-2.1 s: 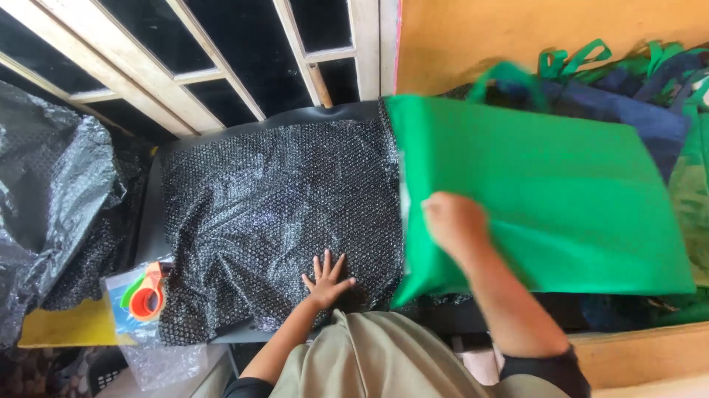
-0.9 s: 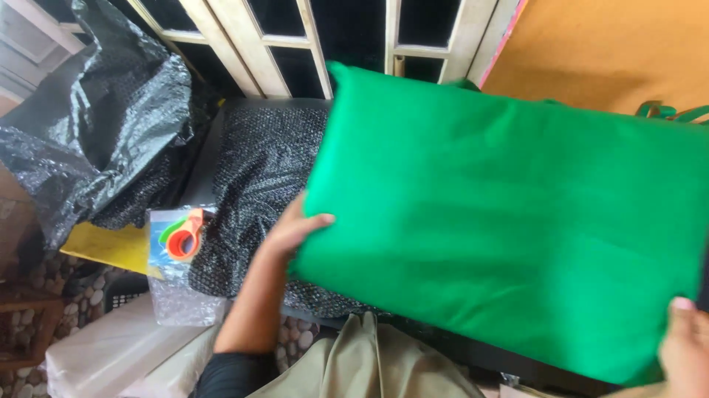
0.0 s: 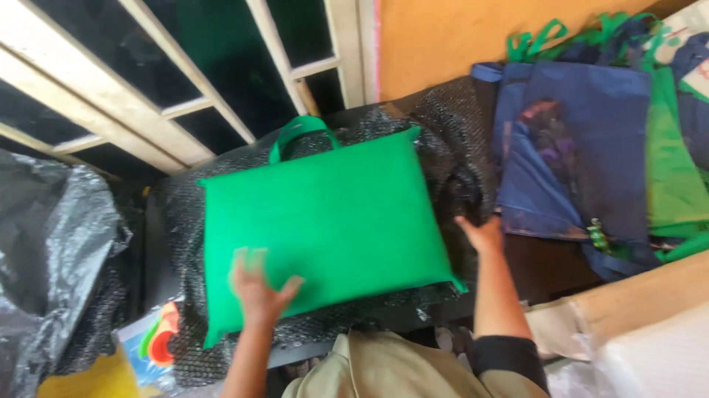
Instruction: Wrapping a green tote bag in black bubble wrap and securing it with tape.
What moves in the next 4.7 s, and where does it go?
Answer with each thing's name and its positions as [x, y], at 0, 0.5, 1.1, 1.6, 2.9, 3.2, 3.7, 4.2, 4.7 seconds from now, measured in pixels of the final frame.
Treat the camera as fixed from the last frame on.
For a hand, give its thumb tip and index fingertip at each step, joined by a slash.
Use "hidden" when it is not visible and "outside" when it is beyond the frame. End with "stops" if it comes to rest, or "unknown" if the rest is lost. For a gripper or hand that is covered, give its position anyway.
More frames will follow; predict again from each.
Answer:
filled green tote bag: [321, 227] [321, 227] [321, 227] [334, 220] [368, 208] stops
black bubble wrap sheet: [454, 177] [503, 189] [494, 181] [494, 181] [491, 179] [492, 178] [481, 183] [474, 191] [482, 191]
left hand: [296, 284]/[261, 255] [367, 286]/[362, 246] [386, 282]/[375, 253] [229, 351]/[205, 376] [174, 355]/[175, 354] [168, 360]/[167, 361] [137, 366]/[158, 348] [298, 322]/[298, 313] [314, 343]/[318, 319]
right hand: [459, 216]/[485, 219] [628, 158]/[659, 145] [592, 186]/[637, 163] [438, 246]/[444, 228] [322, 320]/[288, 293] [303, 299]/[278, 288] [299, 306]/[296, 303] [299, 258]/[297, 252] [291, 298]/[279, 286]

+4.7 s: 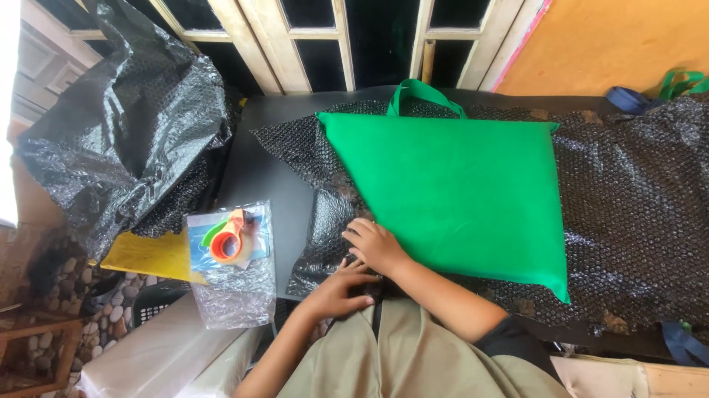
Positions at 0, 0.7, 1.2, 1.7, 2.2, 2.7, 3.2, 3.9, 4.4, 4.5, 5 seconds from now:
black bubble wrap sheet: [604, 221] [606, 206] [618, 199] [617, 193] [621, 208] [618, 211] [627, 217] [646, 213] [651, 217] [653, 212] [653, 211]
left hand: [369, 298]/[378, 278] [276, 151]/[290, 165] [304, 86]/[313, 96] [374, 89]/[371, 86] [365, 214]/[363, 189] [370, 228]/[363, 194] [370, 235]/[363, 198] [399, 262]/[377, 205] stops
right hand: [351, 249]/[345, 235] [361, 258]/[355, 239] [361, 267]/[348, 241] [370, 269]/[358, 245] [376, 229]/[379, 214] [391, 240]/[390, 223] [448, 265]/[444, 237] [473, 250]/[485, 223] outside outside outside

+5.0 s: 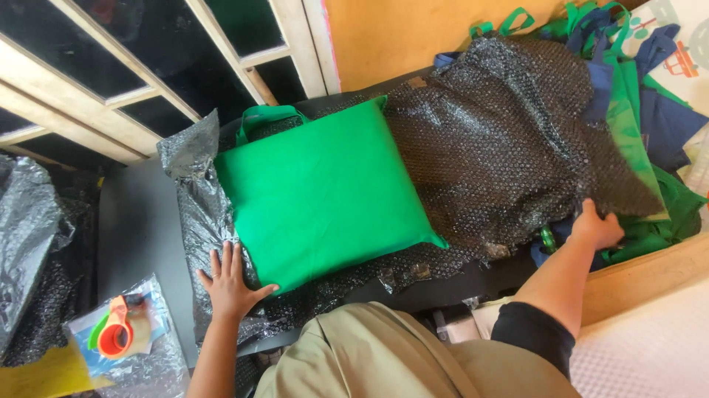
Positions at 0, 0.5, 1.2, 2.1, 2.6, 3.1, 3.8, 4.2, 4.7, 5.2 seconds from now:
black bubble wrap sheet: [476, 160] [346, 197] [293, 203] [295, 208] [293, 208] [299, 219] [304, 209] [308, 202] [295, 205] [289, 205]
left hand: [277, 287]/[237, 242] [223, 259]/[237, 240] [230, 246]/[224, 251] [233, 259]/[222, 251] [234, 277]/[232, 272] [237, 279]/[223, 263] [224, 238]/[213, 220] [232, 247]/[236, 231] [228, 247]/[214, 212] [247, 258]/[218, 218]
right hand: [585, 196]/[596, 209] [280, 301]/[281, 295] [290, 286]/[290, 281] [330, 290]/[334, 283] [414, 240]/[428, 250] [414, 272]/[425, 279] [242, 233]/[237, 222] [230, 237]/[221, 228] [222, 248]/[218, 232] [250, 140]/[250, 126]

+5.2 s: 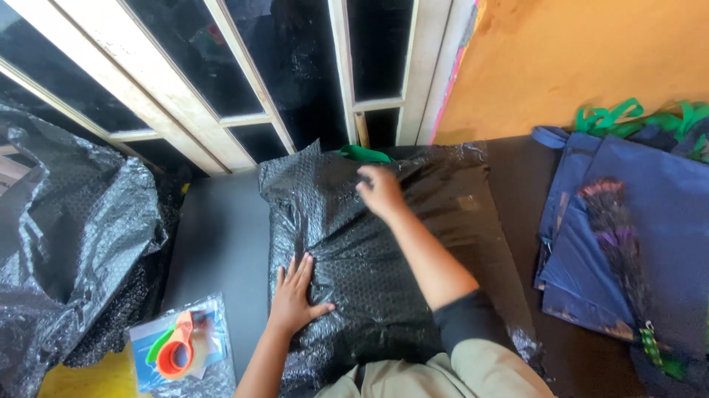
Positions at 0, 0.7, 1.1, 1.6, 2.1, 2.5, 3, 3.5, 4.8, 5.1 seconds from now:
black bubble wrap sheet: [388, 260] [384, 242] [394, 242] [394, 254] [398, 260] [394, 266] [385, 265] [391, 266] stops
orange tape dispenser: [175, 352] [175, 352] [175, 352] [175, 352] [175, 352] [175, 352] [175, 352] [178, 338] [390, 385] [403, 378]
left hand: [335, 306]/[311, 257] [336, 299]/[313, 252] [323, 291]/[300, 253] [302, 296]/[297, 269] [313, 296]/[310, 272] [311, 294]/[307, 270] [256, 302]/[243, 282] [205, 357]/[158, 326] outside/[368, 356] [404, 394]/[406, 395]
right hand: [359, 186]/[359, 172] [394, 154]/[394, 159] [344, 210]/[339, 183] [322, 247]/[314, 229] [314, 264]/[310, 240] [341, 329]/[331, 303] [352, 355]/[340, 321] [338, 363]/[336, 346] [395, 348]/[403, 351] [406, 335]/[418, 343]

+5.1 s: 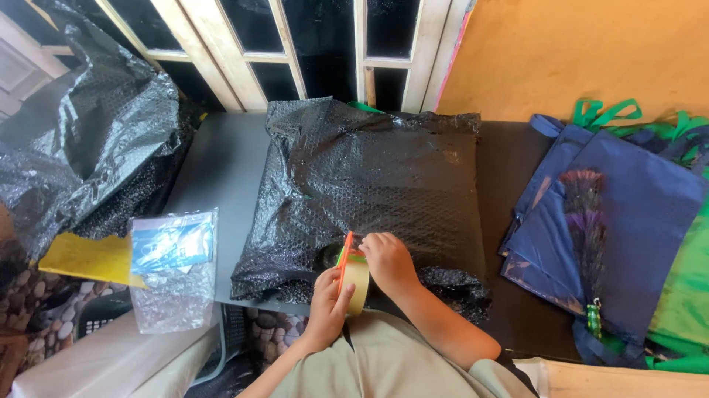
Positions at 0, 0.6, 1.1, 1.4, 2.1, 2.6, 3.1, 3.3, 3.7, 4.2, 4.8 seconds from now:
orange tape dispenser: [352, 276] [346, 285] [302, 284] [288, 287] [305, 286] [307, 292] [283, 292] [229, 275] [164, 257] [153, 258] [153, 258]
strip of clear tape: hidden hidden hidden hidden [341, 242] [341, 243] [332, 267] [330, 272] [297, 196] [310, 148] [304, 170]
left hand: [349, 285]/[353, 293] [357, 321]/[349, 307] [317, 321]/[325, 286] [302, 319]/[313, 293] [298, 333]/[296, 311] [298, 329]/[289, 324] [282, 328]/[278, 321] [236, 306]/[247, 265] [191, 267]/[173, 277] [265, 240]/[258, 206] [279, 218]/[277, 214]
right hand: [363, 246]/[372, 254] [356, 260]/[368, 264] [318, 266]/[331, 273] [299, 276]/[311, 284] [352, 229]/[364, 235] [345, 227]/[353, 227] [329, 261]/[343, 266] [340, 259]/[347, 264] [312, 222]/[315, 204] [300, 199]/[310, 161] [300, 199]/[310, 174]

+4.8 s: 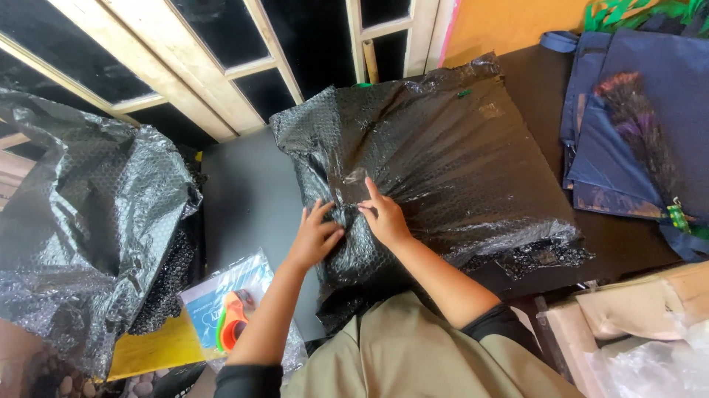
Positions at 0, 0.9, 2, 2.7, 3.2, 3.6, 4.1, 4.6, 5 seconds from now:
strip of clear tape: [356, 177] [356, 173] [352, 207] [352, 213] stops
left hand: [346, 236]/[340, 232] [358, 225]/[351, 202] [359, 226]/[335, 203] [361, 233]/[348, 201] [353, 208]/[349, 205] [345, 211]/[347, 210] [342, 215]/[344, 214] [354, 219]/[347, 214] [347, 217]/[344, 216]
right hand: [360, 209]/[366, 179] [359, 207]/[363, 173] [355, 204]/[360, 204] [356, 215]/[361, 214] stops

